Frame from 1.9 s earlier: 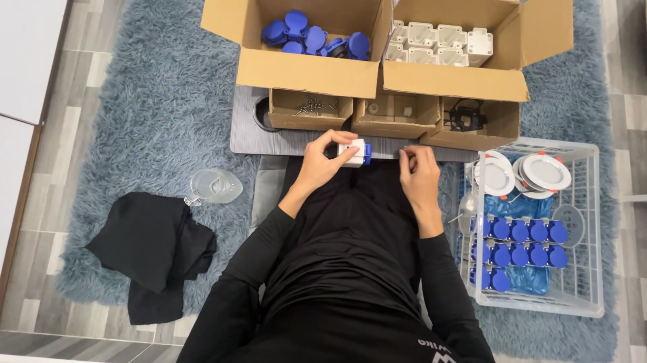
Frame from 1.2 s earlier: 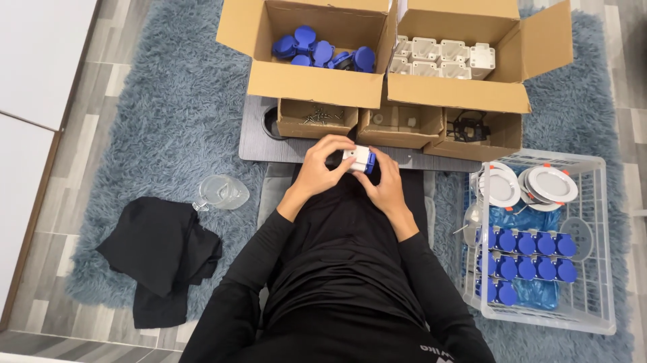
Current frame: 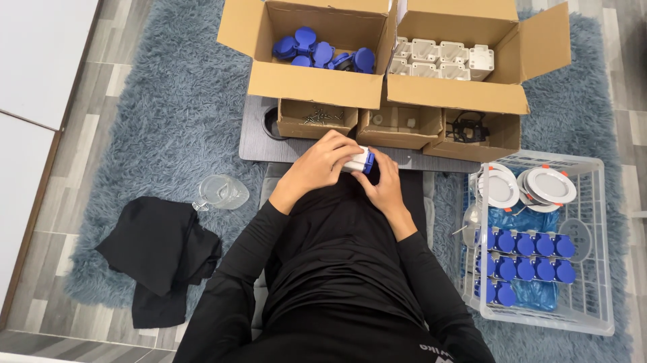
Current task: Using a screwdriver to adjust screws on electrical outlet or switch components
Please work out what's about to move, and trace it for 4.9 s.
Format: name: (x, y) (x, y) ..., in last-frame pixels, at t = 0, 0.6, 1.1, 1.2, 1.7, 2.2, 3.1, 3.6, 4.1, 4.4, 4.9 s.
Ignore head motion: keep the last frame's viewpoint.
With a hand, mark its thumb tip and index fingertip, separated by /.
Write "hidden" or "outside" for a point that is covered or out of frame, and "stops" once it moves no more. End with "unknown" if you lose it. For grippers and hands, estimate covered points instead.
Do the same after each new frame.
orange-handled screwdriver: hidden hidden hidden hidden (365, 183) (383, 204) (421, 184) stops
left hand: (350, 154)/(360, 153) (397, 128)/(388, 121) (343, 193)/(344, 181) (341, 190)/(342, 173) (337, 194)/(334, 193) (339, 197)/(341, 197) (365, 168)/(367, 152) (364, 167)/(366, 152) (360, 167)/(364, 151) stops
right hand: (352, 173)/(370, 147) (349, 173)/(367, 149) (349, 171)/(369, 143) (348, 170)/(369, 141) (369, 184)/(383, 162) (404, 213)/(401, 199) (455, 188)/(450, 183) (439, 195)/(445, 187) (443, 191)/(446, 178) stops

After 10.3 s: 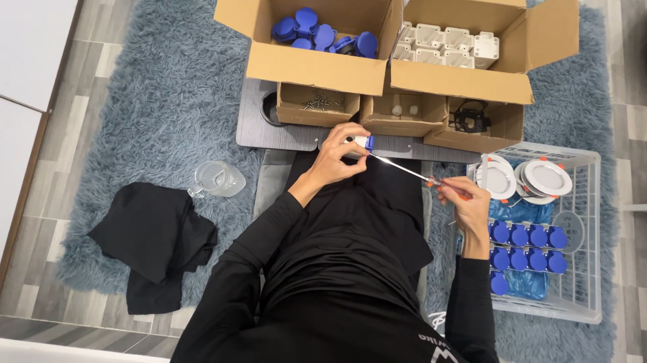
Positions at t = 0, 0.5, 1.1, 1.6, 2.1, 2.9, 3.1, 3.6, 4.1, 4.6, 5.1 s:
orange-handled screwdriver: (422, 176) (423, 175) (437, 174) (439, 165) (432, 164) (424, 172) (423, 174) (420, 174) (418, 177) stops
left hand: (365, 154)/(367, 154) (370, 154)/(370, 151) (347, 116)/(342, 120) (365, 158)/(365, 130) (361, 161)/(371, 137) (370, 160)/(367, 153) (368, 157)/(367, 153) (364, 160)/(368, 150) (362, 159)/(366, 150) (364, 161)/(368, 147) (364, 161)/(371, 143)
right hand: (441, 187)/(446, 178) (442, 191)/(450, 180) (460, 190)/(465, 179) (462, 190)/(468, 173) (473, 175)/(467, 167) (463, 176)/(458, 172) (461, 177)/(452, 173) (449, 180)/(445, 170) (448, 175)/(437, 175) (436, 178)/(430, 184) (432, 183)/(432, 188)

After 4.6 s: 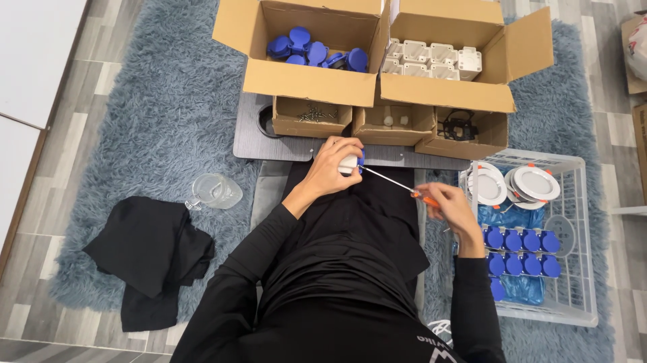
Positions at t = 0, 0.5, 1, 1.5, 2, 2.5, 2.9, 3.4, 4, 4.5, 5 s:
orange-handled screwdriver: (408, 189) (410, 189) (414, 188) (418, 187) (427, 179) (423, 174) (423, 177) (423, 182) (421, 182) (419, 184) (416, 185)
left hand: (358, 170)/(362, 156) (358, 171)/(365, 153) (363, 168)/(365, 154) (362, 159)/(367, 156) (313, 115)/(312, 115) (359, 172)/(357, 143) (362, 174)/(367, 152) (361, 171)/(365, 158) (366, 165)/(367, 157) stops
right hand: (428, 186)/(422, 192) (424, 191)/(425, 196) (428, 195)/(433, 193) (432, 195)/(436, 191) (454, 197)/(451, 186) (461, 190)/(457, 179) (463, 187)/(458, 179) (464, 188)/(457, 181) (462, 188)/(456, 182) (454, 185)/(442, 182) (452, 183)/(438, 180)

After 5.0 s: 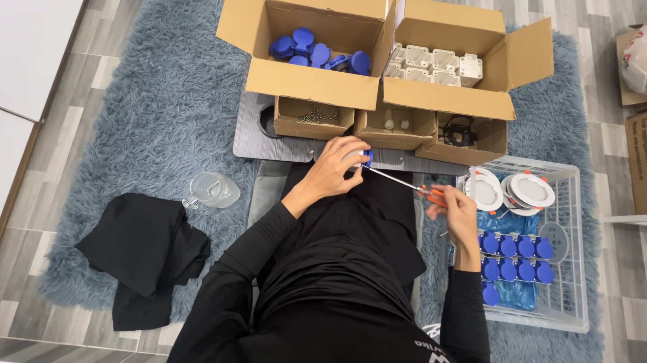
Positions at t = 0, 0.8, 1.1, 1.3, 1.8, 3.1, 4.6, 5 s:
orange-handled screwdriver: (414, 188) (416, 186) (416, 185) (418, 188) (422, 188) (425, 175) (419, 184) (420, 183)
left hand: (362, 167)/(367, 159) (361, 166)/(366, 159) (364, 165)/(366, 160) (366, 165)/(368, 159) (368, 164)/(373, 161) (364, 171)/(363, 143) (364, 168)/(364, 161) (364, 167)/(365, 161)
right hand: (450, 187)/(436, 183) (443, 191)/(438, 186) (444, 193)/(440, 188) (446, 194)/(441, 189) (451, 196)/(446, 191) (454, 196)/(454, 182) stops

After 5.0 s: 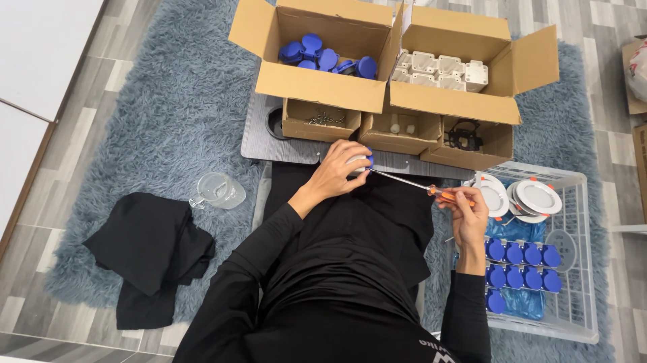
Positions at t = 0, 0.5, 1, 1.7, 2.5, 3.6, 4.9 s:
orange-handled screwdriver: (425, 188) (422, 188) (426, 193) (417, 188) (425, 190) (379, 204) (374, 207)
left hand: (370, 170)/(371, 164) (370, 168)/(371, 162) (372, 174)/(373, 167) (366, 168)/(372, 162) (376, 166)/(374, 162) (365, 163)/(372, 146) (363, 185)/(365, 164)
right hand: (462, 192)/(457, 188) (459, 195)/(455, 190) (462, 193)/(456, 191) (449, 187)/(442, 185) (458, 195)/(453, 190) (402, 207)/(401, 200) (387, 217)/(385, 207)

